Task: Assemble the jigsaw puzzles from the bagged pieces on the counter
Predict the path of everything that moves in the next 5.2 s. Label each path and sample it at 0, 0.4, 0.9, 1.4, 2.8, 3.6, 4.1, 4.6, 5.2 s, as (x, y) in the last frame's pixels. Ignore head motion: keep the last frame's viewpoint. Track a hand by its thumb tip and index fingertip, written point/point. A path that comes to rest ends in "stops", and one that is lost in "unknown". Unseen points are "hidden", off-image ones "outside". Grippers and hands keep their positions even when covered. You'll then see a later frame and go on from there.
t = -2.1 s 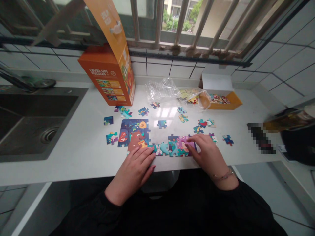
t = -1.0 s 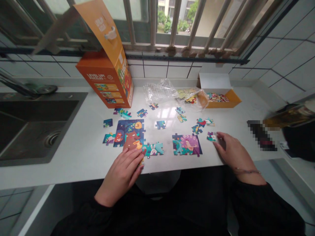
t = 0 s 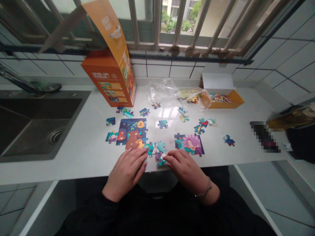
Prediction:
pale teal and white puzzle piece: (212, 122) (212, 122) (212, 122) (212, 122) (212, 122) (211, 122) (217, 125) (171, 161) (170, 158)
left hand: (144, 164)/(150, 156) (149, 166)/(155, 158) (155, 167)/(161, 156) (156, 167)/(160, 156) (157, 166)/(161, 155) (162, 173)/(161, 154) (149, 172)/(150, 157) (157, 175)/(163, 163) (163, 177)/(168, 163)
right hand: (169, 164)/(164, 159) (170, 165)/(162, 159) (168, 166)/(161, 159) (168, 167)/(160, 159) (167, 166)/(161, 157) (213, 126)/(214, 118) (216, 130)/(223, 124) (178, 165)/(175, 159) (176, 162)/(172, 159)

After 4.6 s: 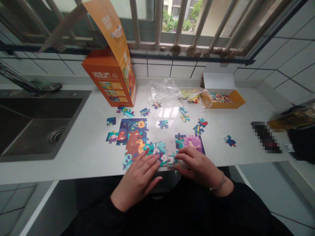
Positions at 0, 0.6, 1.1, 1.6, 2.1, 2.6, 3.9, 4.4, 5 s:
teal puzzle piece with yellow leaves: (185, 118) (185, 118) (185, 118) (185, 118) (185, 118) (185, 118) (185, 118) (184, 119) (189, 140)
left hand: (157, 176)/(163, 163) (163, 178)/(168, 164) (165, 176)/(170, 164) (166, 177)/(169, 162) (165, 176)/(170, 162) (171, 177)/(173, 162) (166, 173)/(173, 162) stops
right hand: (179, 165)/(176, 159) (177, 163)/(173, 160) (176, 163)/(173, 161) (179, 163)/(173, 162) (180, 162)/(169, 160) (195, 152)/(189, 145) (190, 125)/(192, 123) (186, 121)/(186, 120) (193, 146)/(188, 144)

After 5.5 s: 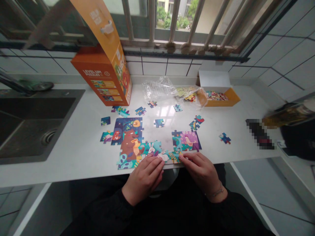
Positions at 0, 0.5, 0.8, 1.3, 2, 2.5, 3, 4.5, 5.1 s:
joined puzzle section with purple and teal picture: (186, 141) (186, 141) (186, 141) (186, 141) (178, 135) (171, 134) (171, 131) (162, 130) (158, 129)
light blue puzzle piece: (159, 123) (159, 123) (159, 123) (159, 123) (159, 123) (156, 121) (155, 120) (154, 116) (153, 116)
left hand: (161, 171)/(167, 163) (164, 172)/(169, 162) (172, 175)/(178, 163) (170, 173)/(178, 163) (170, 173)/(177, 163) (170, 173)/(178, 163) (170, 174)/(177, 162) (173, 177)/(177, 163) (160, 162)/(159, 151)
right hand: (186, 162)/(178, 158) (187, 161)/(178, 158) (187, 162)/(178, 158) (199, 150)/(195, 146) (186, 143)/(183, 138) (181, 141)/(177, 137) (180, 138)/(176, 135) (169, 139)/(167, 134) (159, 140)/(161, 137)

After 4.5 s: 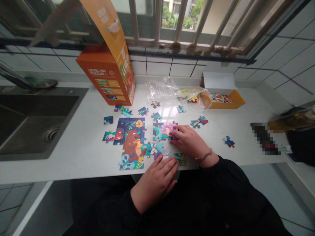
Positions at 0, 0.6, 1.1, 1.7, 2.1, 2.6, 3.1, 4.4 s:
left hand: (176, 180)/(180, 166) (162, 164)/(162, 153) (162, 164)/(163, 153) (161, 164)/(163, 153) (161, 161)/(162, 148) (161, 160)/(159, 145) (162, 160)/(159, 144) (169, 153)/(164, 139)
right hand: (172, 140)/(170, 135) (162, 141)/(163, 138) (163, 141)/(165, 143) (162, 144)/(165, 147) (163, 144)/(164, 145) (163, 143)/(161, 141) (164, 145)/(161, 144) (178, 148)/(174, 140)

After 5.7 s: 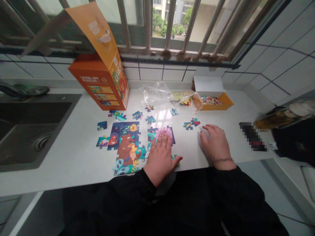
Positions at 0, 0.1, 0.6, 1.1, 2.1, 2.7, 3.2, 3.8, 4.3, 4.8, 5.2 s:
teal, pink and purple puzzle piece: (103, 142) (103, 142) (103, 142) (105, 143) (115, 153) (163, 164) (177, 153) (175, 151) (175, 151) (177, 151) (174, 148)
left hand: (181, 156)/(171, 137) (186, 157)/(176, 136) (186, 160)/(177, 140) (104, 148)/(106, 136) (113, 152)/(110, 150) (163, 163)/(159, 160) (157, 166)/(160, 161) (158, 168)/(162, 160) stops
right hand: (203, 133)/(203, 128) (198, 129)/(199, 124) (195, 125)/(196, 123) (196, 125)/(197, 123) (197, 124)/(195, 121) (167, 164)/(165, 158) (181, 152)/(180, 149) (179, 148)/(176, 145) (179, 148)/(176, 145) (179, 147)/(175, 144) (172, 152)/(171, 143)

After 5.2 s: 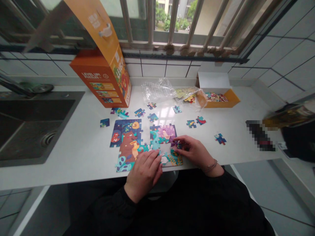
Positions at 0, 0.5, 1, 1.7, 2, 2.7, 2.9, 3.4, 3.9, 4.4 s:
teal, pink and purple puzzle piece: (176, 146) (175, 147) (175, 149) (198, 144) (204, 142) hidden hidden hidden hidden hidden
dark blue puzzle piece with turquoise streaks: (139, 113) (139, 113) (139, 113) (139, 113) (139, 113) (139, 113) (137, 113) (147, 111) (156, 119) (158, 119)
right hand: (174, 150)/(173, 141) (175, 151)/(176, 142) (177, 153)/(177, 145) (197, 145)/(197, 141) (202, 142)/(202, 139) (147, 116)/(145, 113) (140, 117)/(136, 111) (149, 110)/(147, 108) (161, 120)/(158, 119) (162, 119)/(158, 118)

